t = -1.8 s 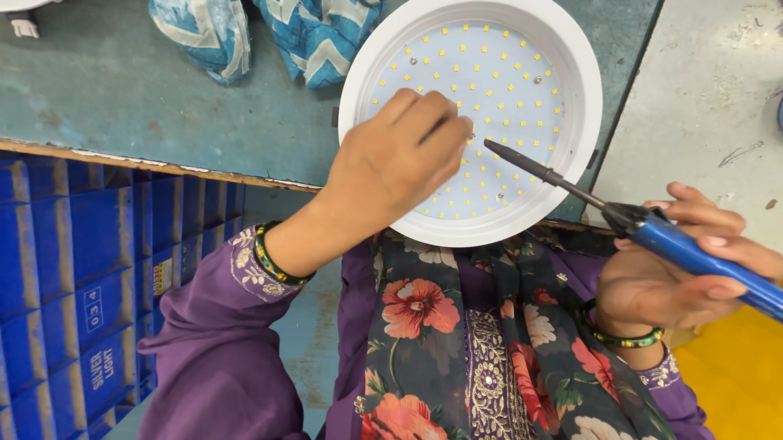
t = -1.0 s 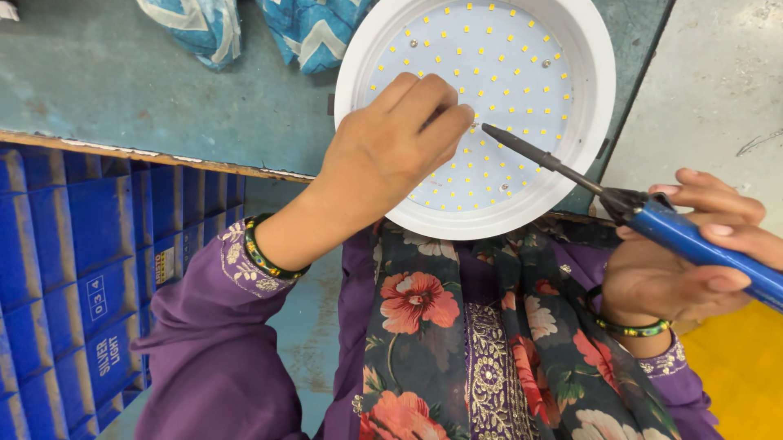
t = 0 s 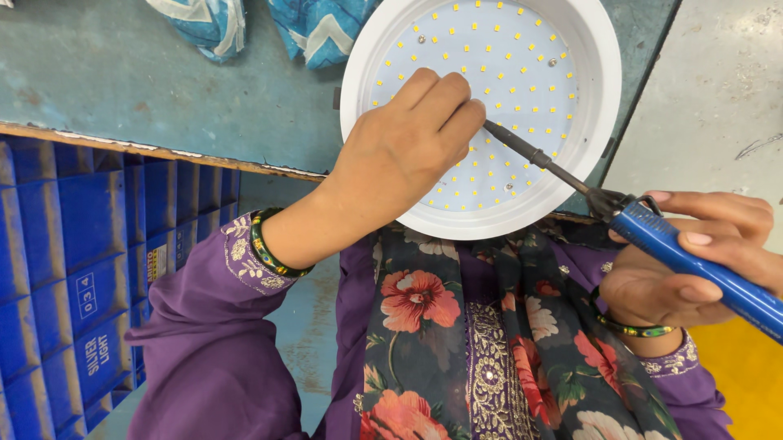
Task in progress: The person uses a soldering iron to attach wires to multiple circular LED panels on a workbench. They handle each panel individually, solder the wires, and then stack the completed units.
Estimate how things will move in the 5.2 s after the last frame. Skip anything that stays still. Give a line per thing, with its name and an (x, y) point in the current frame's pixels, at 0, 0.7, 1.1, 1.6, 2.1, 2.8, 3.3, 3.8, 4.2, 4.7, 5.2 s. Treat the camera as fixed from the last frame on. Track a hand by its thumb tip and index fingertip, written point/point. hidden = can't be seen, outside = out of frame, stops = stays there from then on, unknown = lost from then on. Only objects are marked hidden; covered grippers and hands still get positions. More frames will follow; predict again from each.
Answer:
blue soldering iron: (634, 221) (646, 206) (647, 207) (638, 214) (744, 210) outside outside outside outside outside outside
blue chevron cloth: (279, 22) (279, 22) (279, 22) (279, 22) (279, 22) (253, 25) outside stops
left hand: (458, 138)/(473, 114) (460, 133)/(470, 117) (458, 136)/(470, 117) (456, 136)/(468, 120) (473, 115)/(481, 60) (368, 101)/(340, 45) outside (464, 115)/(478, 111) (479, 86)/(491, 72) (486, 81)/outside (397, 71)/(397, 21)
right hand: (696, 297)/(690, 233) (740, 284)/(722, 218) (737, 280)/(728, 211) (722, 295)/(714, 228) outside/(747, 222) outside outside/(774, 241) outside/(753, 254) outside/(757, 255) outside/(764, 255) outside/(756, 250)

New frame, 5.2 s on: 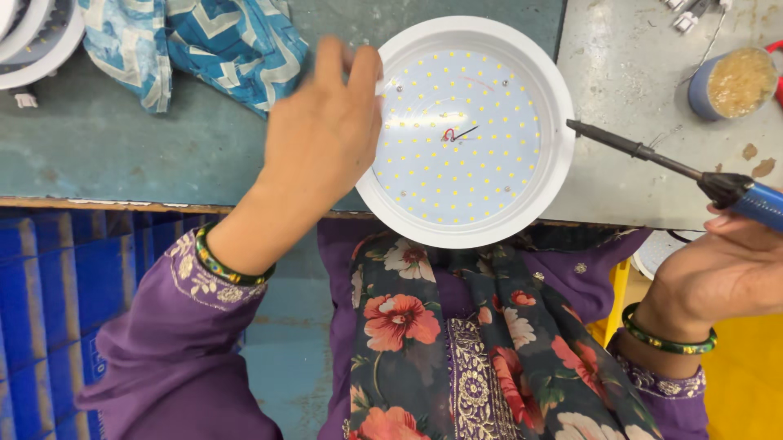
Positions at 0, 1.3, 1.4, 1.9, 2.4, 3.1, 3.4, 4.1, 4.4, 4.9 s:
blue soldering iron: (746, 197) (741, 208) (733, 211) (656, 245) (622, 245) (615, 242) (612, 239) (611, 235) (608, 233) (627, 239)
round white LED panel: (460, 132) (475, 139) stops
left hand: (378, 105)/(374, 66) (468, 156)/(459, 146) (468, 155)/(460, 144) (470, 155)/(460, 139) stops
right hand: outside/(716, 233) outside/(732, 254) outside/(721, 248) (747, 303)/(716, 258) (694, 296)/(664, 265) (682, 284)/(667, 258) (682, 298)/(673, 260) (682, 287)/(677, 252) (682, 284)/(677, 252) (706, 302)/(690, 256)

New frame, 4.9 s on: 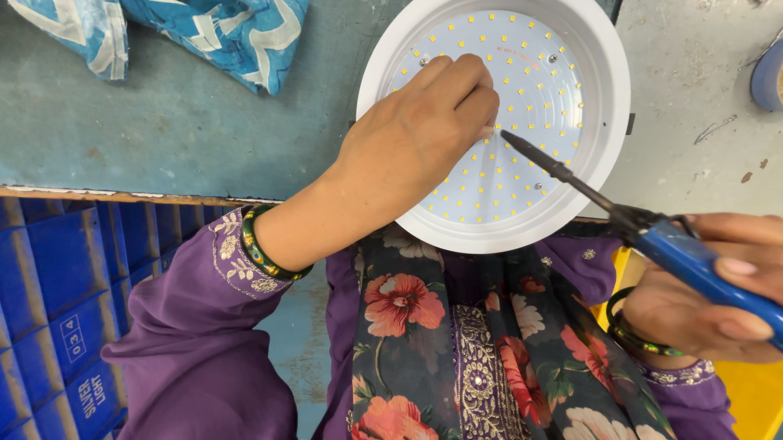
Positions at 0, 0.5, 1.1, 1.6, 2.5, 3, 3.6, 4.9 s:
blue soldering iron: (658, 238) outside (775, 58) (754, 134) outside outside outside outside
round white LED panel: (493, 117) (493, 117) outside outside hidden hidden hidden hidden
blue chevron cloth: (184, 24) (184, 24) (184, 24) (184, 24) (184, 24) (184, 24) (184, 24) outside
left hand: (488, 136)/(480, 115) (462, 170)/(486, 129) (101, 48)/(103, 4) outside unknown
right hand: (750, 317)/(727, 259) outside outside/(727, 172) outside outside outside outside outside

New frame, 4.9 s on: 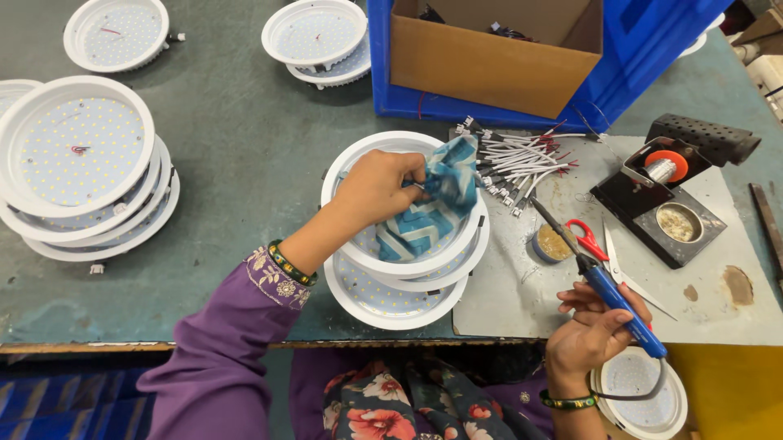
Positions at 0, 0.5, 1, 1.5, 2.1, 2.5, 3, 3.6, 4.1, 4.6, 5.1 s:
blue soldering iron: (596, 275) (598, 277) (594, 276) (593, 275) (621, 269) (613, 274) (604, 279) (598, 282) (601, 282) stops
blue chevron cloth: (431, 202) (436, 154) (411, 213) (379, 145) (245, 134) (265, 141) stops
stack of round white LED panels: (401, 226) (401, 226) (401, 226) (401, 226) (401, 226) (401, 226) (401, 226) (401, 226) (401, 226) (420, 226) (414, 240)
round white LED panel: (116, 32) (116, 32) (116, 32) (116, 32) (116, 32) (118, 29) outside (335, 39) hidden hidden hidden
left hand: (420, 192)/(415, 184) (413, 144)/(411, 126) (418, 197)/(412, 184) (367, 124)/(374, 130) (222, 100)/(204, 91) (209, 44)/(161, 17) outside (340, 83)/(341, 58) (389, 167)/(383, 133) (362, 191)/(366, 178) (348, 237)/(365, 214)

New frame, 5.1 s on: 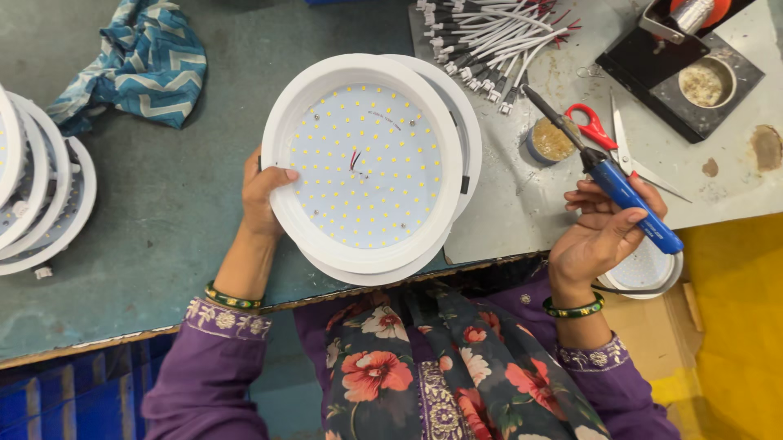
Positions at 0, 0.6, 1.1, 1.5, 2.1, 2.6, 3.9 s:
blue soldering iron: (603, 172) (615, 171) (633, 173) (628, 178) (634, 165) (624, 170) (675, 117)
blue chevron cloth: (141, 67) (141, 67) (141, 67) (141, 67) (193, 58) (303, 111) (303, 111)
stack of round white LED panels: (365, 169) (432, 152) (447, 171) (466, 188) (439, 198) stops
left hand: (287, 173)/(305, 133) (352, 138)/(365, 119) (341, 172)/(349, 147) (364, 140)/(377, 119) (215, 76)/(204, 64) (293, 153)/(289, 119) (443, 185)/(438, 171)
right hand: (648, 213)/(631, 184) (651, 211)/(644, 179) (659, 222)/(653, 191) (655, 221)/(646, 194) (665, 215)/(657, 183) (661, 217)/(647, 186) (734, 191)/(685, 157)

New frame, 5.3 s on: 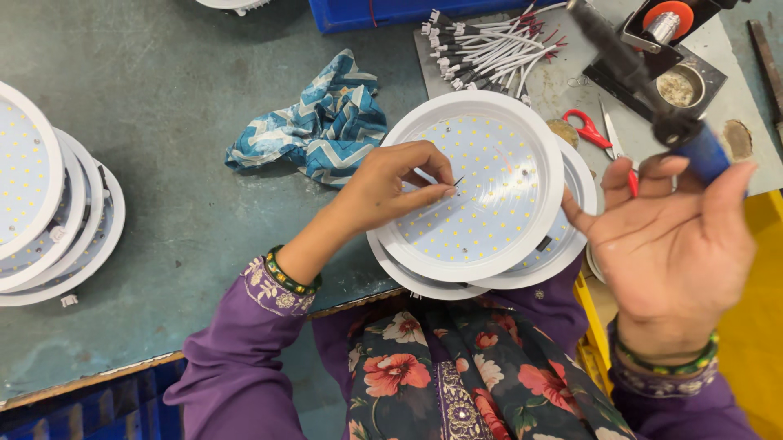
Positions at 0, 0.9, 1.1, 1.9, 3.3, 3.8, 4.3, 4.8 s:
blue soldering iron: (685, 134) (703, 109) (715, 140) (700, 260) (632, 285) (627, 289) (625, 284) (610, 280)
left hand: (448, 194)/(444, 181) (469, 192)/(469, 161) (466, 189)/(465, 161) (460, 207)/(459, 196) (468, 236)/(471, 226) (472, 233)/(480, 227) (468, 235)/(474, 230) (470, 232)/(472, 226)
right hand: (749, 177)/(698, 176) (769, 131)/(707, 132) (782, 177)/(729, 154) outside/(705, 264) (739, 356)/(698, 284) (728, 362)/(693, 297) (726, 356)/(695, 290) (698, 341)/(678, 283)

